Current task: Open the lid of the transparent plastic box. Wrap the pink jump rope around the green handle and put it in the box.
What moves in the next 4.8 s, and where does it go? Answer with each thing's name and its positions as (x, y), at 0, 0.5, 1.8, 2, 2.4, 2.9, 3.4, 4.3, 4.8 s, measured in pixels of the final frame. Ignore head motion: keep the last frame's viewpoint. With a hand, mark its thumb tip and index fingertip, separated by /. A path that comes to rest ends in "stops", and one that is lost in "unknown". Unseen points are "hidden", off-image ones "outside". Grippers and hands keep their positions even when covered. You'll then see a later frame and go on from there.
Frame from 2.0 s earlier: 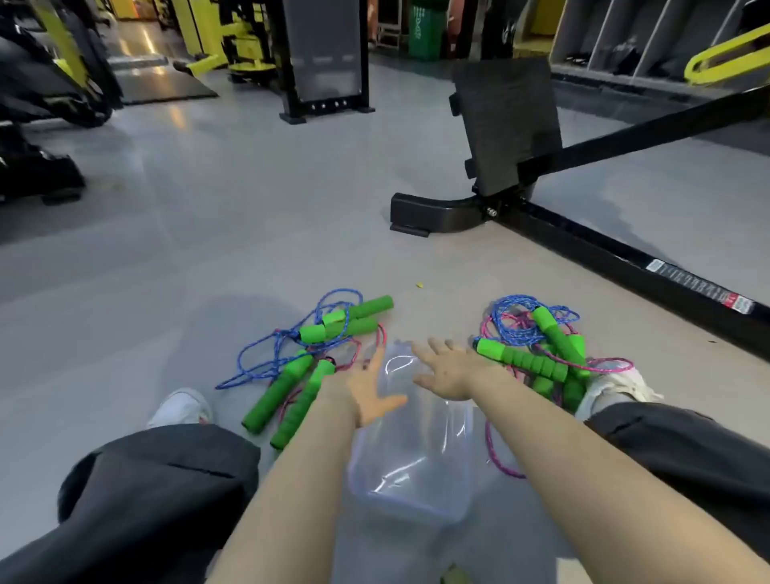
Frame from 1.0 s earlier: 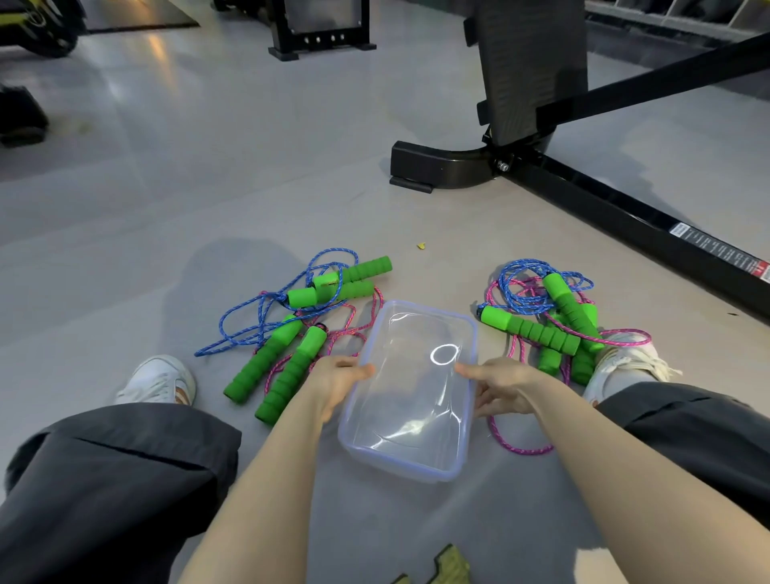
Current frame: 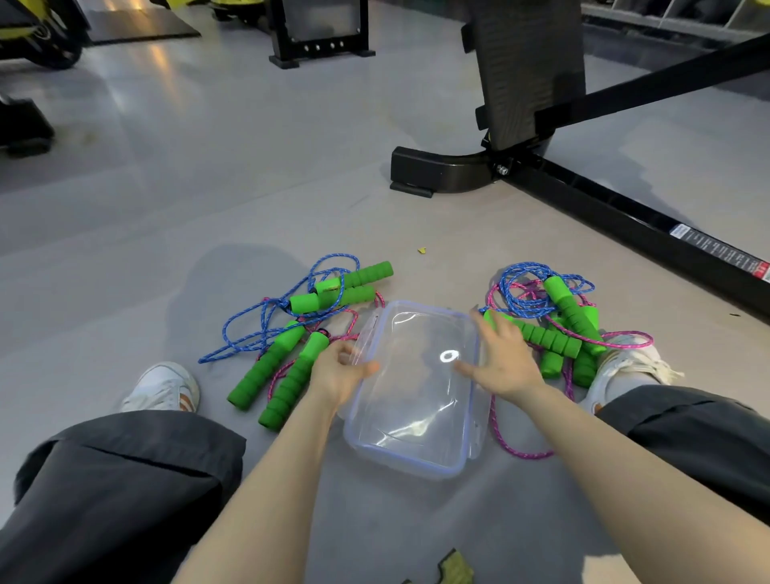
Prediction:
transparent plastic box: (413, 397) (421, 386) (434, 388) (435, 390) (432, 387) (428, 387) (443, 401) (433, 405) (427, 397)
clear lid with blue rim: (415, 385) (421, 371) (435, 374) (436, 376) (433, 373) (431, 323) (500, 268) (405, 410) (405, 410)
left hand: (380, 367)/(359, 359) (364, 349)/(331, 366) (370, 364)/(384, 341) (367, 362)/(384, 341) (371, 362)/(341, 337) (304, 307)/(333, 315) (362, 384)/(355, 352) (338, 395)/(338, 398) (338, 383)/(333, 382)
right hand: (446, 362)/(472, 314) (443, 365)/(478, 338) (494, 358)/(489, 367) (493, 356)/(503, 362) (499, 349)/(514, 341) (495, 318)/(494, 306) (561, 279)/(560, 290) (516, 361)/(488, 388) (497, 356)/(500, 370)

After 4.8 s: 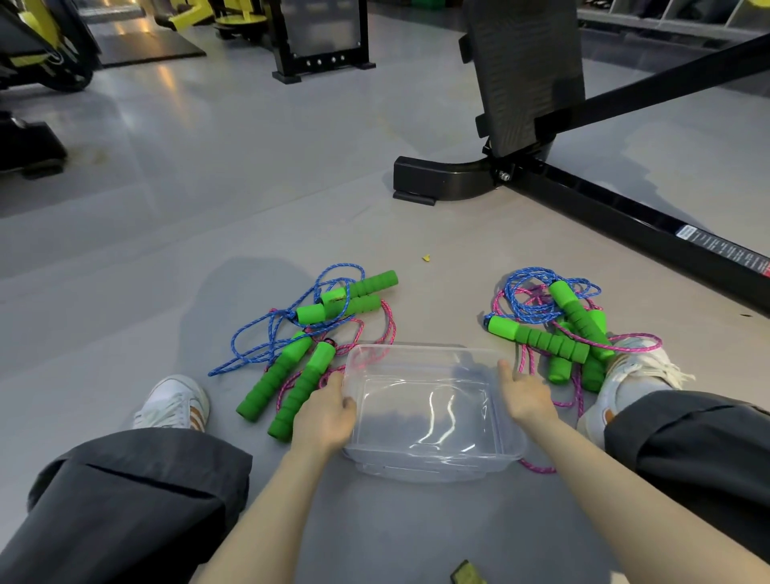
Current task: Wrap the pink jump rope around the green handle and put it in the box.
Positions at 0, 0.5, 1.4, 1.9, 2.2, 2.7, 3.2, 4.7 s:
transparent plastic box: (433, 407) (419, 394) stops
pink jump rope with green handles: (290, 384) (290, 363) (280, 304) (181, 246) (84, 94) outside (54, 18) (76, 93)
left hand: (346, 393)/(341, 392) (313, 383)/(283, 371) (312, 348)/(297, 326) (261, 301)/(246, 283) (230, 167)/(251, 195) (256, 74)/(303, 124) (190, 103)/(180, 129) (196, 162)/(175, 198)
right hand: (504, 363)/(507, 377) (377, 352)/(383, 324) (362, 329)/(376, 264) (307, 329)/(316, 257) (356, 243)/(351, 259) (315, 219)/(330, 249) (471, 125)/(477, 148) (524, 154)/(525, 189)

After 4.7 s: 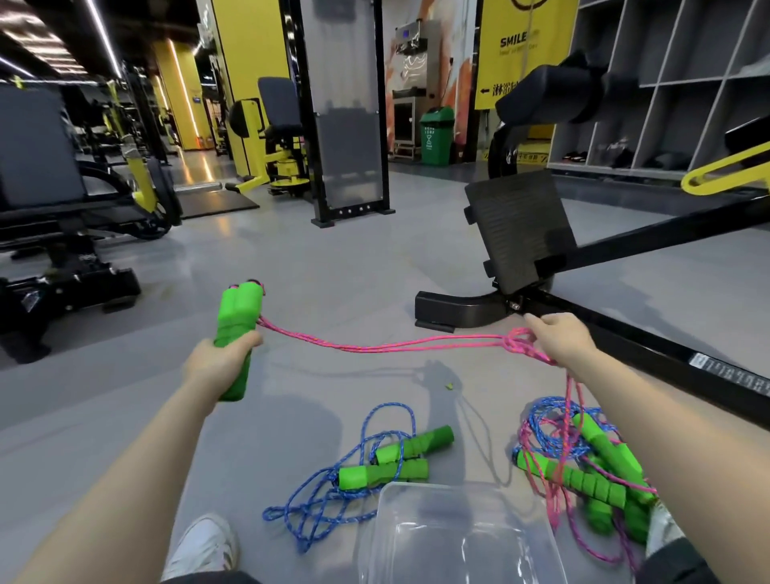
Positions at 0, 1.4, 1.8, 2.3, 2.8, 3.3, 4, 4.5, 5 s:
pink jump rope with green handles: (238, 331) (393, 320) (382, 310) (388, 295) (329, 313) (336, 313) (351, 307) (352, 325) (397, 336)
left hand: (270, 328)/(246, 352) (400, 296)/(428, 317) (380, 282)/(409, 316) (383, 267)/(410, 299) (331, 292)/(350, 320) (344, 294)/(361, 325) (358, 286)/(375, 317) (367, 306)/(373, 340) (408, 328)/(419, 357)
right hand: (525, 314)/(531, 341) (436, 315)/(466, 334) (439, 303)/(461, 329) (456, 302)/(459, 327) (495, 326)/(524, 351) (535, 334)/(559, 345) (403, 346)/(417, 361) (501, 343)/(518, 298) (419, 339)/(417, 329)

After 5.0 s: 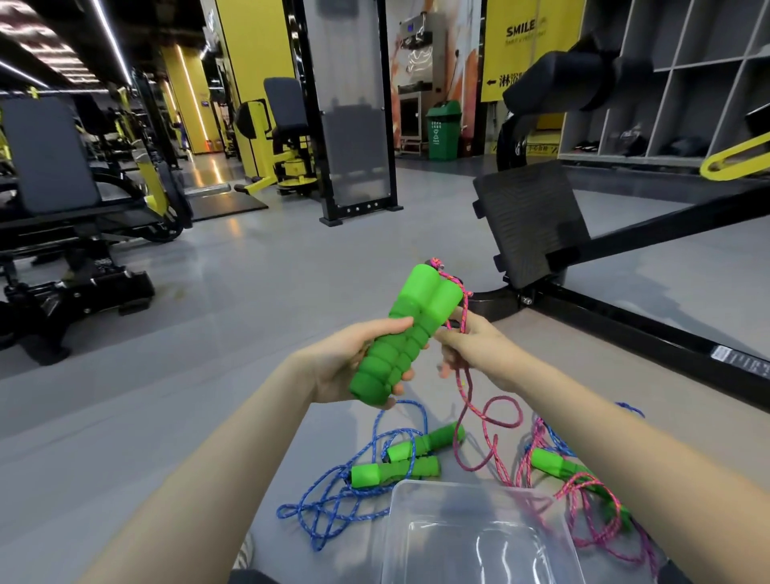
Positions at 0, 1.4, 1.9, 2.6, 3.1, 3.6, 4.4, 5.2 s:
pink jump rope with green handles: (407, 334) (426, 339) (393, 354) (418, 373) (380, 331) (395, 364) (428, 349) (389, 345)
left hand: (417, 325)/(429, 354) (440, 337)/(433, 369) (418, 335)/(409, 373) (415, 368)/(430, 409) (394, 311)/(399, 349) (416, 347)/(402, 375) (428, 341)/(429, 378) (401, 322)/(398, 358)
right hand: (429, 336)/(426, 325) (432, 372)/(454, 383) (465, 330)/(458, 345) (448, 348)/(448, 328) (460, 354)/(454, 361) (471, 305)/(450, 313) (462, 370)/(476, 378) (467, 315)/(456, 331)

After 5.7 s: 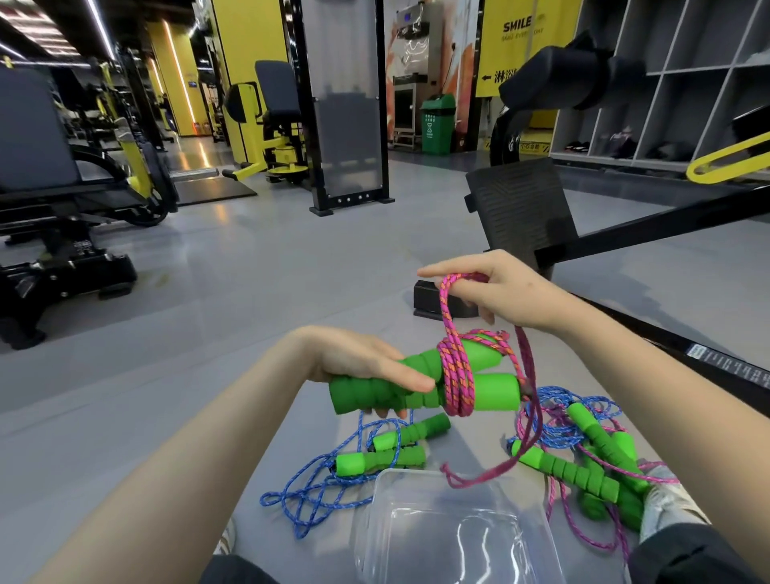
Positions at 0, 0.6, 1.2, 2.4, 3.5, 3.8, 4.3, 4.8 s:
pink jump rope with green handles: (427, 379) (384, 296) (408, 367) (382, 324) (446, 320) (465, 294) (402, 282) (407, 291)
left hand: (434, 391)/(420, 401) (388, 272)/(403, 309) (419, 379)/(408, 378) (407, 320)/(390, 341) (437, 284)/(440, 310) (492, 299)/(454, 268) (387, 233)/(398, 265) (386, 241)/(415, 275)
right hand: (442, 280)/(414, 271) (436, 334)/(431, 344) (451, 282)/(441, 300) (457, 294)/(471, 310) (480, 269)/(468, 272) (487, 290)/(468, 271) (447, 252)/(449, 272) (434, 248)/(446, 275)

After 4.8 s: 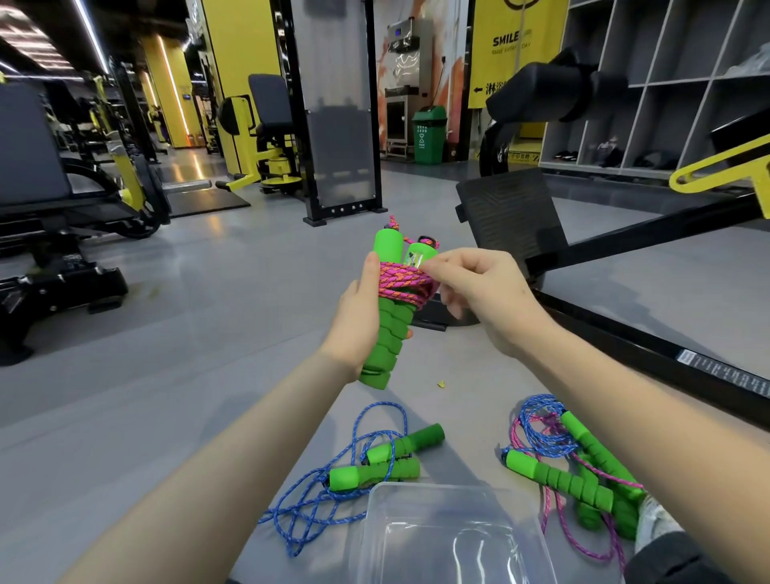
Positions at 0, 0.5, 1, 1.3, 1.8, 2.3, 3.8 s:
pink jump rope with green handles: (396, 303) (398, 311) (406, 306) (407, 316) (397, 311) (404, 321) (400, 328)
left hand: (375, 255)/(405, 287) (375, 259)/(414, 290) (389, 249)/(412, 284) (390, 259)/(413, 297) (380, 263)/(414, 291) (383, 269)/(422, 295) (388, 275)/(421, 313)
right hand: (422, 261)/(434, 288) (429, 262)/(422, 250) (433, 266)/(416, 256) (436, 279)/(413, 282) (403, 314)/(387, 263) (407, 296)/(397, 279) (418, 304)/(412, 307)

